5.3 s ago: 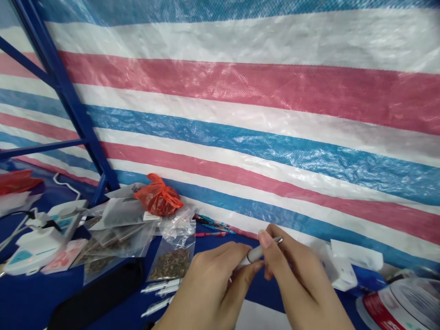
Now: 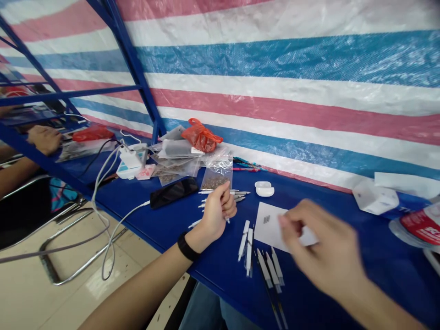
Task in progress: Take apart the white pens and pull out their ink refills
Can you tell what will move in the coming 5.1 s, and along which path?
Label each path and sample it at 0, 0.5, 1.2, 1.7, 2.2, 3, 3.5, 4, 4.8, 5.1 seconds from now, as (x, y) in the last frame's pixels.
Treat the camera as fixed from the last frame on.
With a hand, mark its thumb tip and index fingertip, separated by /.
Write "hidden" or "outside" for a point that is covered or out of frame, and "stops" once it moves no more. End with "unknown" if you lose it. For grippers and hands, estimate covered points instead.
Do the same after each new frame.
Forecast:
white pen barrel: (226, 211) (249, 191) (255, 195) (256, 198) (263, 207) (268, 211) (264, 205) stops
black ink refill: (280, 305) (280, 305) (280, 305) (280, 305) (280, 305) (280, 305) (280, 305) (280, 305) (282, 289) (287, 303)
left hand: (230, 180)/(218, 204) (268, 182)/(248, 196) (264, 195)/(259, 201) (264, 198)/(259, 204) (277, 209)/(269, 216) (275, 216)/(271, 221) (269, 206)/(270, 212) stops

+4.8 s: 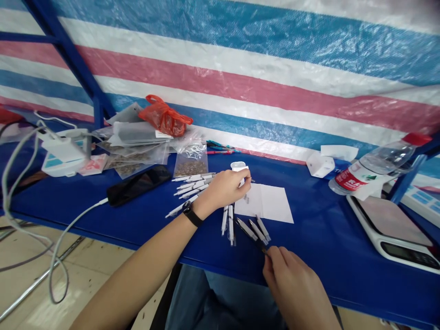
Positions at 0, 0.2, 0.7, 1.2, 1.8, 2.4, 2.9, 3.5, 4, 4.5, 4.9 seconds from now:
white pen barrel: (241, 182) (241, 183) (246, 189) (246, 188) (248, 195) (249, 192) (246, 186) (240, 178) (240, 187) stops
black ink refill: (261, 247) (266, 257) (358, 230) (285, 185) (278, 191) (266, 182) (255, 182) (249, 170) (247, 184) (250, 183) (245, 181)
left hand: (245, 181)/(246, 185) (246, 182)/(247, 186) (250, 189)/(251, 192) (251, 190)/(252, 192) (256, 196)/(255, 200) (257, 195)/(256, 202) (258, 189)/(251, 198) (255, 180)/(255, 189) (264, 180)/(243, 197) (265, 182)/(236, 194) (262, 178)/(232, 189)
right hand: (272, 252)/(270, 270) (277, 261)/(272, 274) (289, 214)/(297, 223) (259, 185)/(257, 187) (253, 189)/(251, 191) (261, 181)/(264, 174) (263, 179)/(263, 178) (257, 183)/(260, 182) (267, 178)/(265, 175) (269, 177)/(268, 178) (273, 175)/(271, 177)

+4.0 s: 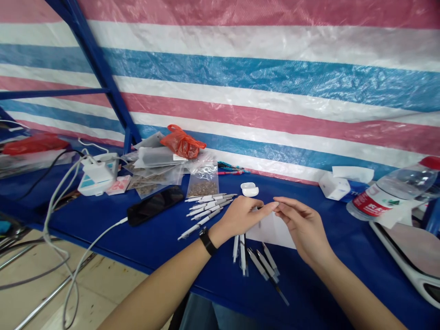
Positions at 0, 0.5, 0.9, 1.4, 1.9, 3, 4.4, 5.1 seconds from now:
left hand: (276, 204)/(255, 221) (276, 205)/(247, 217) (273, 201)/(243, 212) (271, 200)/(242, 210) (272, 200)/(243, 212) (277, 214)/(248, 223) (275, 216)/(248, 223) (274, 214)/(255, 223)
right hand: (279, 203)/(276, 199) (280, 203)/(279, 202) (285, 199)/(283, 201) (275, 243)/(281, 246) (275, 253)/(274, 257) (279, 214)/(279, 212) (278, 215)/(274, 213) (276, 212)/(278, 214)

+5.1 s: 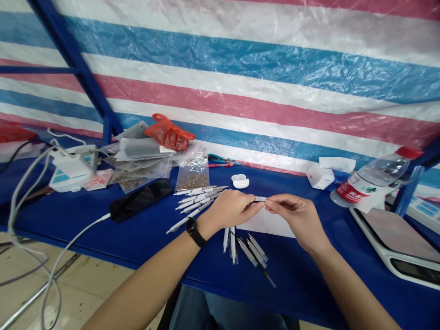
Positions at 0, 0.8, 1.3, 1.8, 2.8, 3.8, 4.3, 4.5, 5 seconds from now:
white pen barrel: (245, 205) (248, 199) (248, 201) (238, 194) (240, 196) (242, 200) (244, 200) stops
black ink refill: (253, 203) (257, 197) (256, 198) (243, 190) (246, 193) (252, 197) (256, 198) stops
grey pen grip with metal tip: (258, 247) (258, 247) (258, 247) (258, 247) (257, 253) (284, 196) stops
left hand: (263, 204)/(245, 213) (263, 198)/(243, 211) (263, 201)/(242, 212) (257, 186)/(234, 199) (259, 192)/(235, 201) (263, 198)/(236, 207) (261, 201)/(241, 210) stops
right hand: (265, 201)/(266, 203) (268, 197)/(263, 198) (270, 196)/(260, 200) (249, 221)/(244, 225) (255, 242)/(259, 247) (286, 196)/(295, 197) stops

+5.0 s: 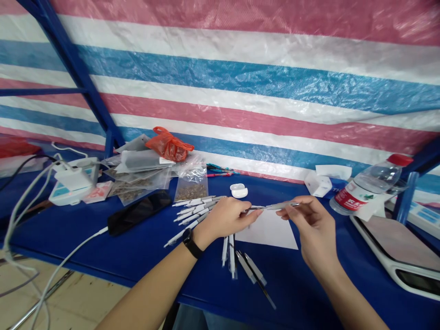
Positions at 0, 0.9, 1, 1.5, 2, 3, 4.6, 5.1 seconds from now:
white pen barrel: (245, 211) (245, 213) (245, 213) (248, 218) (246, 214) (250, 219) (185, 237) (185, 237)
grey pen grip with metal tip: (280, 206) (259, 213) (260, 213) (260, 218) (259, 213) (260, 220) (207, 221) (207, 221)
left hand: (260, 211)/(241, 221) (247, 215)/(241, 222) (247, 215)/(241, 222) (249, 219)/(245, 222) (247, 215)/(244, 221) (249, 218)/(248, 221) unknown
right hand: (284, 203)/(292, 206) (265, 216)/(263, 217) (266, 216)/(263, 217) (267, 214)/(271, 232) (261, 215)/(257, 220) (266, 209)/(275, 236) (260, 217)/(275, 234) (262, 218)/(257, 223)

